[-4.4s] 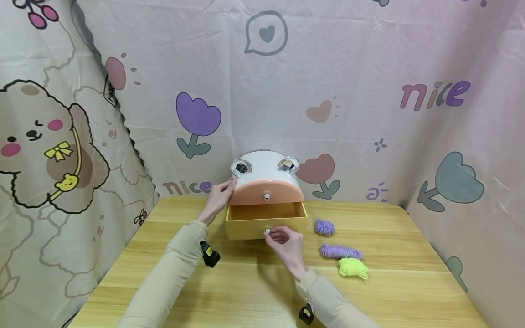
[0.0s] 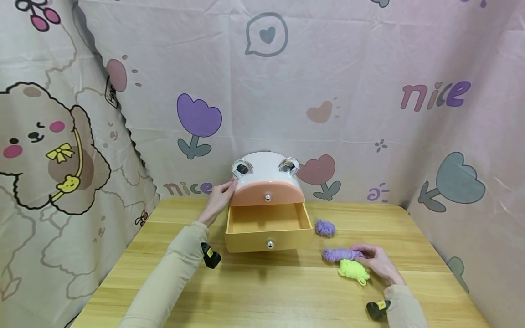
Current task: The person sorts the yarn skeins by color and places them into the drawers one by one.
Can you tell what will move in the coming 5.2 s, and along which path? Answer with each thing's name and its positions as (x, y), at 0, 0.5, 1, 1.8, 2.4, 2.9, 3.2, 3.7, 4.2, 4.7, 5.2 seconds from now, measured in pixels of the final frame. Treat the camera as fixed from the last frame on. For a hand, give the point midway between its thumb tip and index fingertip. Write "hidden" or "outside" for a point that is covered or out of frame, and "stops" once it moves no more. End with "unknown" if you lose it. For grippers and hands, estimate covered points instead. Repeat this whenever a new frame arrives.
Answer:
long purple yarn skein: (343, 255) (344, 252) (348, 240) (341, 216) (314, 210) (287, 211) (274, 211) (259, 213) (265, 229) stops
right hand: (350, 256) (353, 253) (358, 244) (355, 224) (328, 217) (298, 217) (285, 215) (272, 214) (277, 214) (285, 211) (309, 201)

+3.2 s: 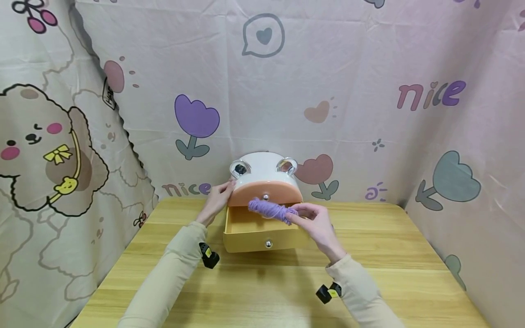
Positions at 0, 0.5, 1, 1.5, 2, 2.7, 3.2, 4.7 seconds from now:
long purple yarn skein: (272, 210) (257, 213) (263, 229) stops
right hand: (283, 215) (270, 214) (275, 213) (283, 210) (307, 201) (331, 209) (326, 221) (322, 231)

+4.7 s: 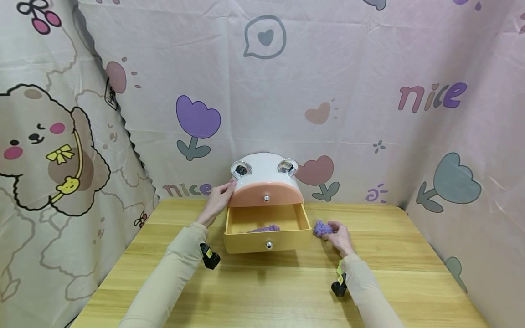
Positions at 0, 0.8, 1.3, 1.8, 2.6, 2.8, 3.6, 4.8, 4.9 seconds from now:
small purple yarn skein: (323, 230) (323, 226) (323, 213) (320, 201) (300, 200) (296, 203) (287, 224) stops
right hand: (322, 233) (323, 231) (322, 217) (320, 204) (300, 203) (296, 205) (297, 207) (293, 234) (290, 237)

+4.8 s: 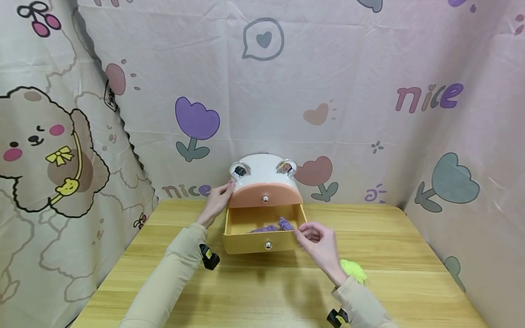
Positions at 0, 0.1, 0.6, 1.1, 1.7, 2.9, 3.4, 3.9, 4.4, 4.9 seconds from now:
yellow drawer: (267, 234) (267, 234) (267, 234) (267, 234) (267, 234) (268, 234) (266, 230) (265, 222) (265, 218) (265, 217)
right hand: (291, 235) (289, 237) (278, 247) (273, 248) (268, 249) (262, 251) (261, 245) (260, 234) (260, 227) (260, 222)

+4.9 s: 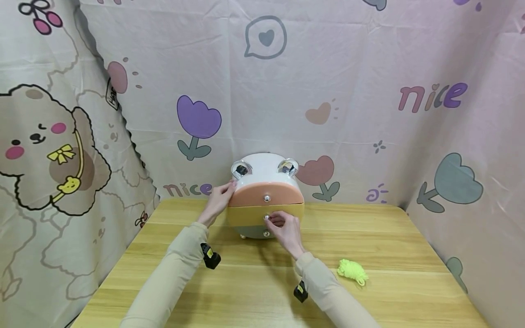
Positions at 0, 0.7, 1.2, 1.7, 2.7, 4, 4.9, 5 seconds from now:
gray-green drawer: (266, 231) (266, 231) (266, 231) (266, 231) (266, 231) (266, 233) (267, 242) (267, 243)
right hand: (261, 221) (261, 220) (263, 232) (262, 238) (260, 238) (260, 242) (263, 255) (263, 256)

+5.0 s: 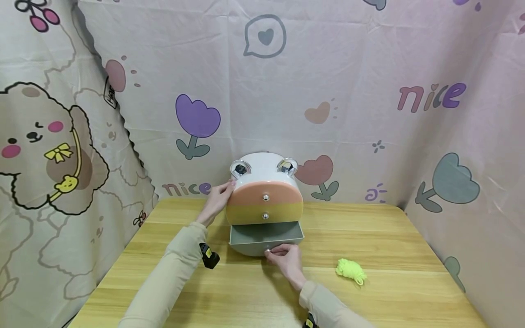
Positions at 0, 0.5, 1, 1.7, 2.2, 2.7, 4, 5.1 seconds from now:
right hand: (262, 256) (262, 262) (262, 267) (263, 267) (264, 268) (279, 270) (352, 259) (348, 270)

